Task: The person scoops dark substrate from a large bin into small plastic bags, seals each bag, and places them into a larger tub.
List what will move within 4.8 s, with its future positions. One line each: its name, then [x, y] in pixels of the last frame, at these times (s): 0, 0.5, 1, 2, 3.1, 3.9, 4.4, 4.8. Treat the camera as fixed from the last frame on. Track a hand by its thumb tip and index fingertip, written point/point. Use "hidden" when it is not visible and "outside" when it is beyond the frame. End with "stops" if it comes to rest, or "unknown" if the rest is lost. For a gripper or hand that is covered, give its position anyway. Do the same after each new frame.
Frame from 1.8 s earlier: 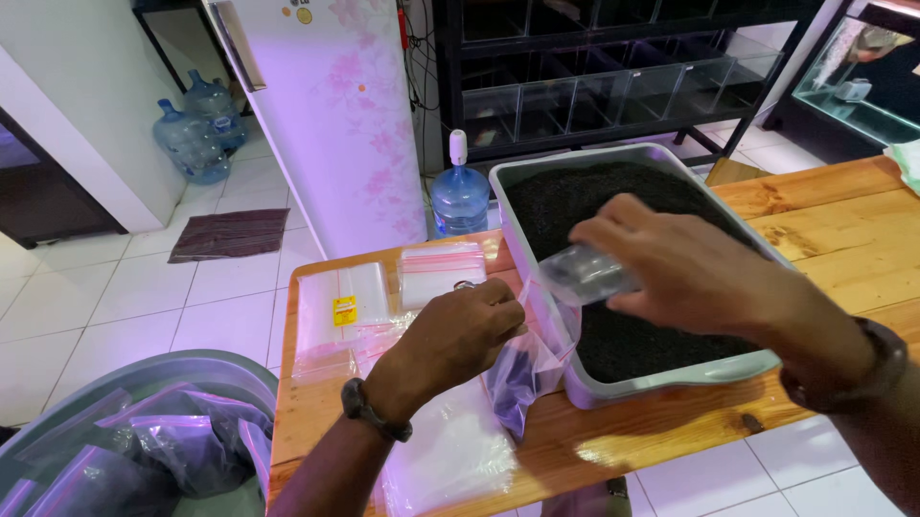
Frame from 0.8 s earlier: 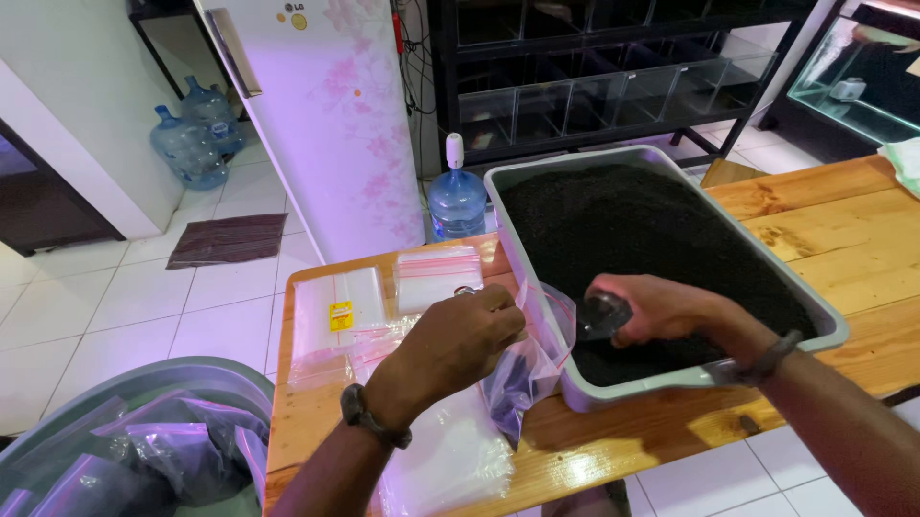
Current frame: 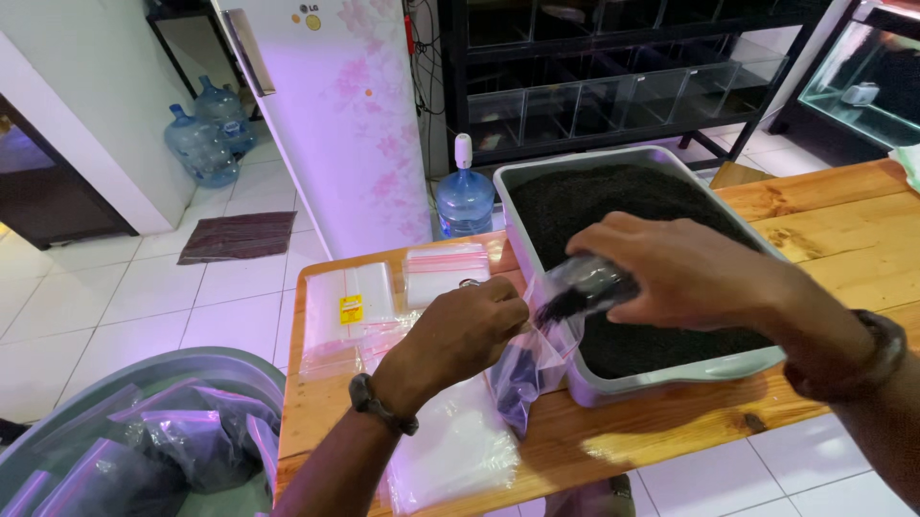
clear plastic cup scoop: [586, 284] [631, 273] [615, 301] stops
clear zip bag with dark substrate: [532, 359] [531, 358] [532, 357] [534, 333] [432, 371] [426, 367] [423, 380] [420, 380]
left hand: [513, 323]/[509, 326] [513, 325]/[507, 327] [536, 337]/[538, 287] [489, 265]/[494, 275] [431, 443]/[412, 367] [433, 420]/[418, 365] [406, 350]/[414, 346] [403, 348]/[412, 340]
right hand: [618, 321]/[569, 254] [645, 317]/[627, 238] [564, 384]/[576, 331] [598, 343]/[596, 338] [447, 431]/[452, 346] [440, 412]/[434, 378] [451, 346]/[446, 341] [459, 340]/[453, 329]

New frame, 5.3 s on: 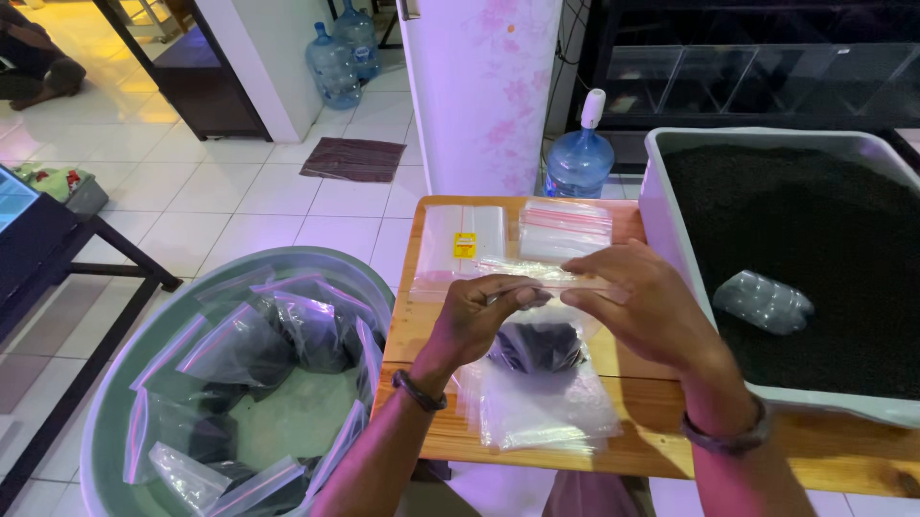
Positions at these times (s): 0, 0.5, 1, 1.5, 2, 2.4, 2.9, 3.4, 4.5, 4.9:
clear zip bag with dark substrate: [539, 327] [542, 332] [537, 331] [540, 330] [539, 326] [542, 325] [541, 320] [521, 298] [280, 362] [312, 384]
left hand: [538, 292]/[547, 283] [549, 297]/[548, 285] [513, 296]/[517, 285] [537, 314]/[522, 253] [541, 283]/[539, 276] [539, 280]/[531, 265] [529, 310]/[519, 287] [487, 287]/[494, 291] [249, 363]/[253, 363] [304, 361]/[307, 365]
right hand: [568, 295]/[563, 266] [554, 299]/[542, 288] [565, 294]/[557, 288] [565, 289]/[557, 282] [605, 284]/[610, 290] [609, 300]/[631, 261] [582, 303]/[575, 297] [568, 281]/[561, 296] [304, 368]/[318, 374] [327, 399]/[356, 406]

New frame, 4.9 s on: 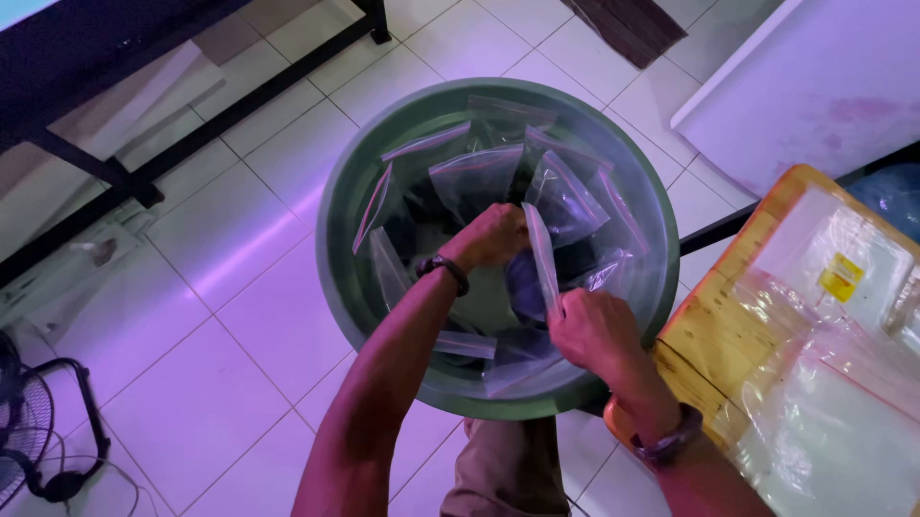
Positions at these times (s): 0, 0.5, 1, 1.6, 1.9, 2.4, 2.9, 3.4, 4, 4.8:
clear zip bag with dark substrate: [535, 273] [544, 281] [558, 280] [564, 288] [568, 283] [553, 279] stops
clear zip bag with red seal line: hidden hidden hidden hidden hidden hidden hidden [806, 448] outside [894, 451]
left hand: [539, 242]/[533, 245] [540, 253]/[534, 256] [573, 266]/[559, 266] [561, 284]/[546, 295] [573, 280]/[543, 280] [667, 284]/[666, 270] [817, 451]/[836, 407] [837, 448]/[895, 417] outside/[896, 338] [883, 386]/[886, 382]
right hand: [553, 307]/[567, 330] [557, 334]/[563, 340] [566, 333]/[572, 338] [555, 333]/[573, 329] [553, 316]/[569, 315] [671, 322]/[678, 330] [869, 470]/[901, 502] [867, 473]/[862, 484] outside outside

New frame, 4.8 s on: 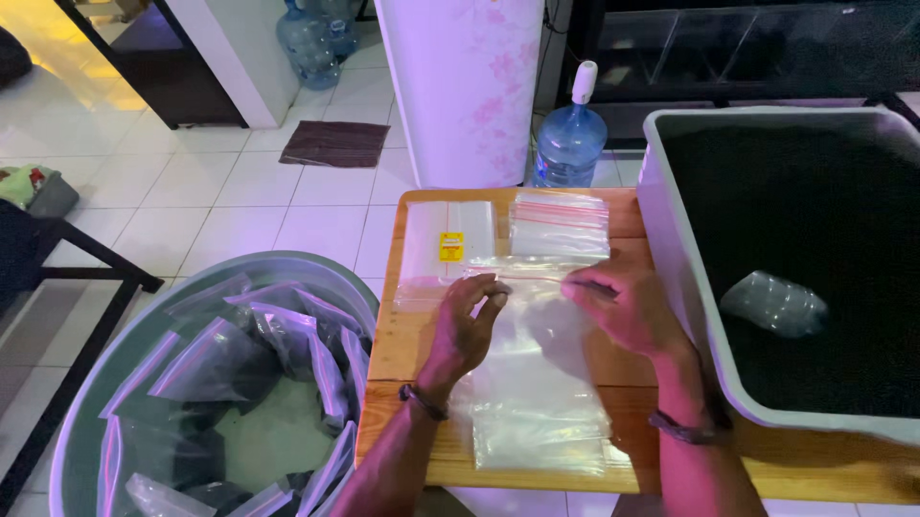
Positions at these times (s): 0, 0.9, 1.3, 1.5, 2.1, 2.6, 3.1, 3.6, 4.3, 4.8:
clear zip bag with red seal line: [529, 330] [462, 298] [460, 297] [456, 298] [441, 314] [440, 312] [497, 288] [600, 300] [673, 316] [699, 330]
left hand: [506, 294]/[509, 290] [515, 297]/[524, 287] [512, 297]/[527, 292] [511, 294]/[518, 297] [528, 308]/[519, 316] [536, 314]/[529, 313] [544, 291]/[535, 297] [569, 302]/[572, 302] [652, 297]/[668, 290] [668, 305]/[682, 287]
right hand: [565, 289]/[565, 283] [517, 314]/[520, 305] [521, 310]/[522, 297] [511, 324]/[515, 298] [522, 314]/[509, 315] [529, 312]/[520, 309] [558, 290]/[557, 291] [674, 291]/[629, 279] [718, 289]/[695, 258] [811, 259]/[802, 252]

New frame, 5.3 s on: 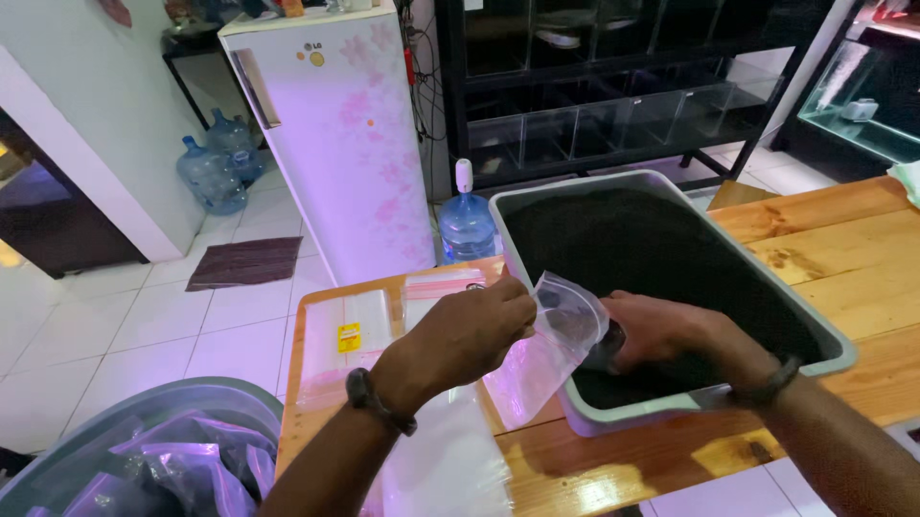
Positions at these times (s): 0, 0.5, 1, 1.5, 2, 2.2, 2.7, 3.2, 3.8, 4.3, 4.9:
clear plastic cup scoop: [604, 342] [614, 337] [663, 302] [616, 351] [633, 299] [640, 274] [577, 292] [624, 277] [689, 339] [621, 338] [610, 280]
left hand: [516, 331]/[528, 320] [520, 328]/[529, 321] [516, 330]/[520, 322] [524, 329]/[536, 322] [532, 324]/[545, 317] [538, 320]/[526, 324] [531, 320]/[544, 312] [529, 326]/[538, 317] [532, 333]/[546, 323] [530, 334]/[545, 321] [536, 330]/[524, 333]
right hand: [608, 365]/[590, 323] [634, 353]/[613, 320] [682, 302]/[659, 285] [624, 360]/[591, 335] [645, 335]/[627, 294] [653, 317]/[627, 270] [604, 309]/[559, 267] [659, 293]/[625, 253] [703, 348]/[668, 328] [638, 356]/[614, 337] [633, 322]/[612, 258]

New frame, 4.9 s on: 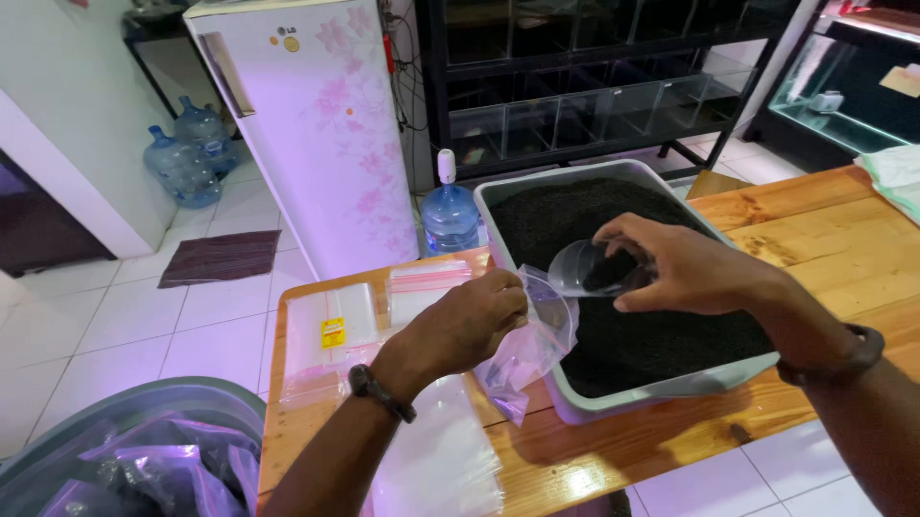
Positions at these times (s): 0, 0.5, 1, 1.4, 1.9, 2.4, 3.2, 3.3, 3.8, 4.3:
clear plastic cup scoop: [597, 269] [557, 279] [643, 292] [635, 329] [605, 322] [613, 271] [587, 269] [612, 273] [633, 325] [601, 331]
left hand: [524, 320]/[512, 323] [510, 319]/[516, 316] [517, 320]/[504, 329] [516, 327]/[529, 316] [515, 327]/[527, 317] [522, 323]/[509, 331] [517, 325]/[507, 330] [516, 324]/[505, 329] [514, 329]/[525, 321] [514, 333]/[523, 324]
right hand: [620, 310]/[598, 247] [597, 292]/[546, 257] [683, 307]/[635, 266] [649, 334]/[624, 317] [621, 345]/[595, 317] [633, 313]/[603, 257] [620, 290]/[581, 236] [653, 289]/[616, 247] [653, 327]/[624, 310] [617, 349]/[592, 327]

